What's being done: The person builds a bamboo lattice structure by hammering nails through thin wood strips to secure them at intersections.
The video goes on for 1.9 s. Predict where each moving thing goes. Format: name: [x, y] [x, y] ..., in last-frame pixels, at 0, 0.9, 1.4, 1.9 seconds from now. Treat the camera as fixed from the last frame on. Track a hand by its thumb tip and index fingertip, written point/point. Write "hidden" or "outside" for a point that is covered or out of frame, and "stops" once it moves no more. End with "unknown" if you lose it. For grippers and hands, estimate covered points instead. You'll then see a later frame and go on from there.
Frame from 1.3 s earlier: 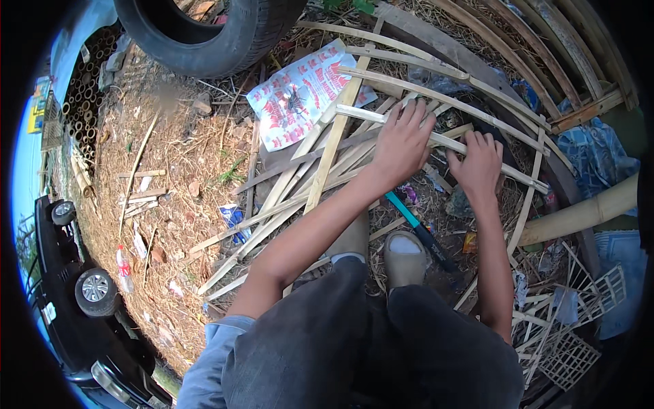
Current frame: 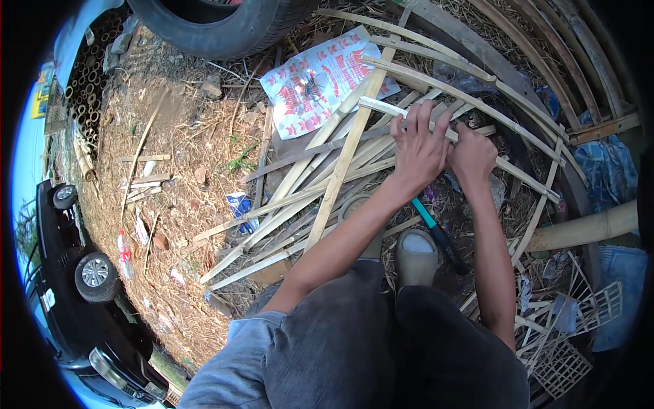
weathered gray bamboo strip: [356, 138] [373, 195] [397, 191] [395, 183]
left hand: [442, 143]/[439, 121] [435, 194]/[424, 187] [411, 178]/[402, 161] [388, 170]/[386, 164]
right hand: [450, 136]/[456, 134] [444, 145]/[453, 126] [424, 167]/[430, 146] [434, 165]/[447, 149]

